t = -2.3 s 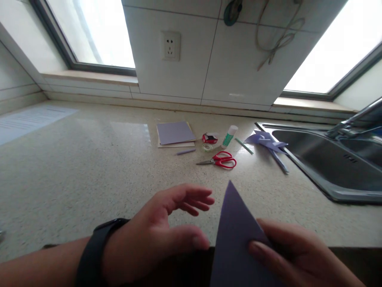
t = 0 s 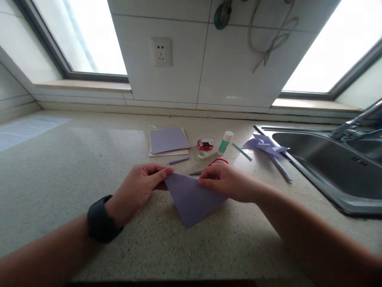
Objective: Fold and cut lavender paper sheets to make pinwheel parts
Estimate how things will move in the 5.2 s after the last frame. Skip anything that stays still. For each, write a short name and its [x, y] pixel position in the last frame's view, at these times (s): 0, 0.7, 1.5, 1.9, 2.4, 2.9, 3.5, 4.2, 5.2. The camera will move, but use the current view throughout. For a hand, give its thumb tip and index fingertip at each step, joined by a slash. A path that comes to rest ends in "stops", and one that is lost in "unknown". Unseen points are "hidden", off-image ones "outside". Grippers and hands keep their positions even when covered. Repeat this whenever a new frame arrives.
folded lavender paper triangle: [192, 198] [202, 211] [191, 196] [195, 201] [195, 208] [197, 212] [195, 207] [194, 204] [229, 163]
left hand: [175, 169]/[176, 175] [187, 178]/[186, 184] [172, 169]/[171, 178] [172, 178]/[165, 191] [166, 190]/[153, 192] [198, 243]/[195, 199] [190, 248]/[176, 194] [161, 218]/[134, 193] [177, 186]/[185, 180]
right hand: [197, 182]/[201, 190] [186, 180]/[189, 187] [208, 178]/[216, 187] [214, 179]/[222, 187] [213, 185]/[226, 187] [196, 202]/[200, 180] [208, 240]/[205, 187] [226, 225]/[223, 184] [234, 177]/[230, 182]

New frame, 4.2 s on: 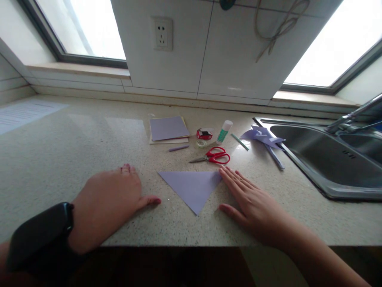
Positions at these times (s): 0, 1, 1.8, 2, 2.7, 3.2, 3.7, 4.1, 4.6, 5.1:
folded lavender paper triangle: [192, 187] [227, 149] [187, 182] [189, 187] [187, 175] [177, 171] [184, 180] [187, 188] stops
left hand: [162, 198]/[135, 177] [177, 168]/[184, 165] [172, 155]/[175, 162] [171, 156]/[174, 164] [178, 166]/[178, 174] [171, 153]/[175, 163] [180, 171]/[186, 169] [183, 179]/[192, 170] [183, 176]/[190, 172] [180, 170]/[182, 172]
right hand: [221, 205]/[220, 170] [231, 161]/[227, 166] [193, 170]/[192, 175] [193, 174]/[191, 178] [195, 161]/[188, 158] [196, 169]/[181, 165] [193, 163]/[187, 165] [183, 172]/[187, 178] [183, 173]/[188, 176] [185, 168]/[185, 176]

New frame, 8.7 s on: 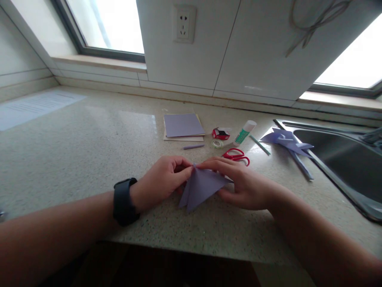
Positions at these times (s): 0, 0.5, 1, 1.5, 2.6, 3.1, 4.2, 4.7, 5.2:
folded lavender paper triangle: [202, 186] [202, 194] [207, 185] [212, 188] [212, 185] [211, 183] [208, 178] stops
left hand: [197, 170]/[197, 175] [200, 175]/[201, 180] [203, 184]/[202, 191] [205, 188]/[197, 197] [203, 194]/[210, 189] [201, 192]/[207, 189] [201, 181]/[201, 189] [201, 185]/[207, 185] [200, 182]/[206, 184]
right hand: [219, 190]/[196, 167] [203, 177]/[202, 179] [206, 171]/[205, 176] [206, 169]/[207, 177] [206, 168]/[212, 176] [208, 167]/[212, 174] stops

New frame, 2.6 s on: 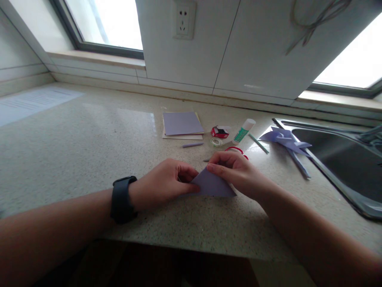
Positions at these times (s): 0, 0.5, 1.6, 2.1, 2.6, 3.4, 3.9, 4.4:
folded lavender paper triangle: [211, 183] [210, 182] [207, 176] [207, 176] [208, 174] stops
left hand: [201, 192]/[209, 188] [200, 190]/[206, 187] [200, 179]/[200, 187] [199, 183]/[206, 183] [199, 180]/[205, 183] [198, 183]/[206, 181] [196, 184]/[205, 179] [197, 186]/[206, 181]

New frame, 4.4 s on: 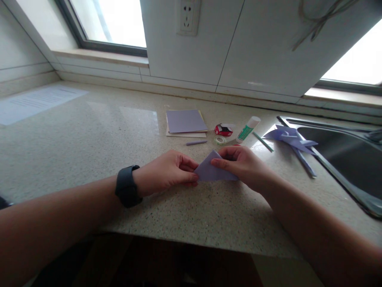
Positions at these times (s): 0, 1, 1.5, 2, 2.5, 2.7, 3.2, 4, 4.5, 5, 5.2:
folded lavender paper triangle: [211, 169] [214, 172] [210, 163] [210, 162] [210, 161] [211, 161] [210, 164] [211, 164] [212, 182] stops
left hand: [201, 182]/[210, 178] [201, 184]/[211, 180] [202, 176]/[207, 171] [201, 173]/[205, 169] [201, 172]/[205, 169] [200, 172]/[204, 169] [203, 170]/[202, 177] [202, 177]/[201, 182] [208, 195]/[214, 175] [202, 195]/[214, 179] [202, 198]/[214, 180]
right hand: [210, 161]/[216, 165] [212, 155]/[214, 163] [216, 159]/[225, 171] [226, 164]/[226, 168] [233, 169]/[231, 167] [235, 170]/[233, 168] [232, 165]/[233, 172] [226, 166]/[232, 174] [223, 175]/[229, 182] [222, 176]/[231, 177] [221, 176]/[232, 177]

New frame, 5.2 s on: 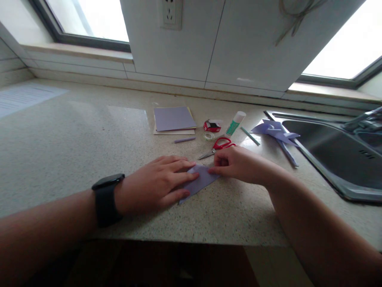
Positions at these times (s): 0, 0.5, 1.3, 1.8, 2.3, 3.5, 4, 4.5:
folded lavender paper triangle: [200, 179] [199, 181] [198, 180] [198, 179] [198, 180] [200, 186] [200, 192] [189, 161]
left hand: [190, 195]/[202, 176] [192, 207]/[200, 177] [190, 206]/[198, 177] [189, 208]/[199, 177] [188, 222]/[199, 180] [195, 206]/[189, 200] [202, 194]/[199, 177] [190, 161]/[192, 162]
right hand: [210, 171]/[220, 172] [210, 172]/[221, 170] [201, 223]/[211, 172] [213, 218]/[221, 171] [218, 203]/[221, 169] [207, 188]/[205, 167] [212, 177]/[205, 175] [222, 142]/[213, 142]

